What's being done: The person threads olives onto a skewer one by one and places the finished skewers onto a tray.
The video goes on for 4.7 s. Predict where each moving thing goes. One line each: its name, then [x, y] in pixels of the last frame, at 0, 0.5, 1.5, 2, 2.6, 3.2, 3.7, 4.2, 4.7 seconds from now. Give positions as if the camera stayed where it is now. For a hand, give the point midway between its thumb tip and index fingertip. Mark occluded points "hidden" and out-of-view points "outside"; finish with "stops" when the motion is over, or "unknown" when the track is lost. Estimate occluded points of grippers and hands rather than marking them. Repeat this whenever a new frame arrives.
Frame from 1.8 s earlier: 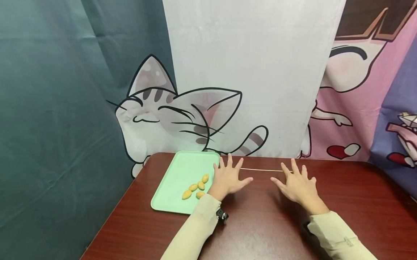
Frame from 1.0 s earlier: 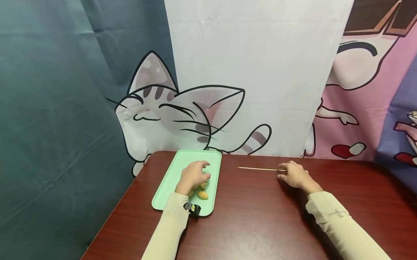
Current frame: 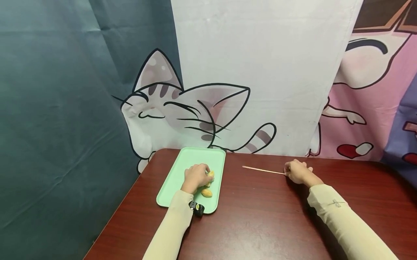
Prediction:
thin wooden skewer: [272, 172] [277, 169] [272, 171] [270, 173] [270, 174] [271, 178] [269, 179] [266, 179] [262, 180]
yellow-green olive: [211, 174] [211, 175] [226, 173] [230, 175] [233, 176] [238, 181] stops
left hand: [211, 175] [211, 175] [226, 174] [231, 177] [234, 178] [238, 183] stops
right hand: [287, 176] [292, 171] [292, 175] [289, 176] [291, 178] [291, 182] [289, 182] [285, 183] [280, 183]

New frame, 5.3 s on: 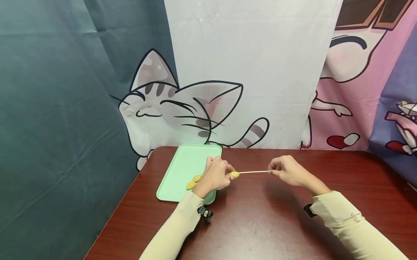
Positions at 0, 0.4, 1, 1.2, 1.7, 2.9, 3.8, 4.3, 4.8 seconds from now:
thin wooden skewer: [253, 172] [250, 172] [247, 174] [246, 174] [245, 174] [242, 175] [242, 173] [244, 171] [246, 173]
yellow-green olive: [234, 174] [234, 175] [235, 175] [236, 175] [238, 175] [243, 177] [243, 175] [244, 173] [248, 175]
left hand: [233, 175] [233, 176] [234, 176] [234, 176] [237, 176] [242, 178] [242, 175] [243, 173] [247, 176]
right hand: [270, 174] [266, 175] [264, 176] [262, 176] [261, 177] [257, 179] [258, 179] [262, 178] [262, 179]

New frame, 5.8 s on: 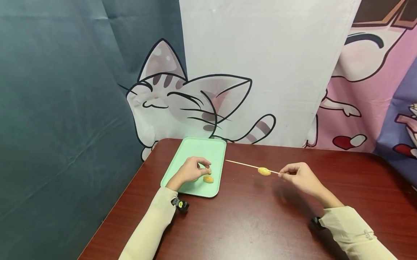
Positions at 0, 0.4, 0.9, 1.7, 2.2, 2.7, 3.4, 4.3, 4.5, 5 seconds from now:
thin wooden skewer: [259, 168] [260, 170] [260, 170] [267, 170] stops
yellow-green olive: [265, 171] [264, 174] [265, 174] [273, 174] stops
yellow-green olive: [208, 179] [208, 179] [210, 178] [224, 163] [226, 161] [227, 161] [227, 161] [229, 164] [230, 165] [233, 166]
left hand: [210, 169] [208, 180] [211, 179] [223, 164] [227, 164] [226, 162] [226, 162] [228, 166] [229, 168] [233, 166]
right hand: [280, 177] [280, 178] [281, 179] [291, 179] [291, 180] [293, 180] [295, 180] [292, 181] stops

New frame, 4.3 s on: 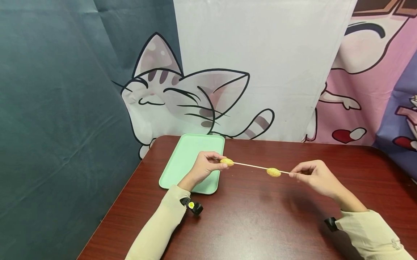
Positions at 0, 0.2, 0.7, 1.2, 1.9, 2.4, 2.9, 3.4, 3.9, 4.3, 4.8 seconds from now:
thin wooden skewer: [267, 168] [266, 169] [266, 168] [265, 167] [263, 166] [261, 166] [260, 164] [258, 164] [256, 164] stops
yellow-green olive: [274, 173] [273, 173] [274, 173] [272, 172] [271, 171] [269, 169] [269, 168] [267, 169] [265, 168] stops
yellow-green olive: [227, 162] [228, 163] [231, 163] [233, 163] [235, 163] [237, 162] [240, 163] [242, 163] [245, 164] [247, 165] [249, 166]
left hand: [226, 163] [227, 165] [232, 164] [232, 164] [234, 164] [237, 164] [240, 163] [243, 164] [245, 164] [247, 165] [250, 166]
right hand: [291, 177] [290, 178] [291, 178] [290, 177] [288, 176] [287, 175] [286, 174] [284, 174] [282, 173] stops

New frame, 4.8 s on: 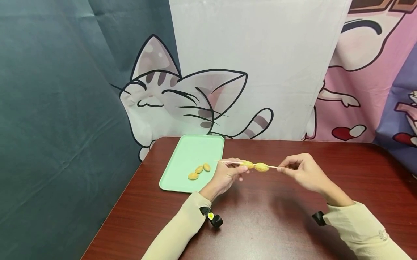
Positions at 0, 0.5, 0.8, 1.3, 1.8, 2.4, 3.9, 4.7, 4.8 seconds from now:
yellow-green olive: [261, 168] [263, 168] [266, 169] [268, 169] [271, 169] [263, 166] [269, 168] stops
yellow-green olive: [248, 165] [249, 166] [252, 167] [254, 167] [256, 168] [249, 164] [254, 165] [257, 167] [255, 164]
right hand: [279, 171] [278, 172] [280, 172] [278, 172] [279, 172] [286, 174] [287, 172] [282, 173] [280, 172]

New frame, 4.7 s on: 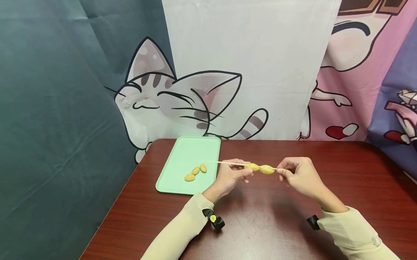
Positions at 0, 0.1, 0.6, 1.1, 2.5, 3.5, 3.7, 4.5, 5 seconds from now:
thin wooden skewer: [246, 165] [244, 161] [236, 157] [242, 154] [253, 159] [256, 162] [257, 163] [260, 162] [262, 162]
yellow-green olive: [267, 170] [265, 168] [261, 165] [266, 161] [275, 165] [277, 168] [279, 169] [283, 166] [285, 168]
yellow-green olive: [252, 167] [250, 164] [247, 162] [252, 159] [262, 162] [264, 166] [265, 167] [269, 165] [271, 166]
yellow-green olive: [203, 168] [203, 168] [203, 168] [203, 168] [203, 167] [205, 168] [206, 166] [214, 160] [217, 158]
left hand: [252, 166] [251, 165] [247, 162] [247, 162] [204, 168] [205, 169] [206, 167] [214, 160] [217, 159]
right hand: [277, 172] [275, 171] [268, 168] [274, 161] [284, 165] [286, 169] [288, 169] [291, 168] [293, 167]

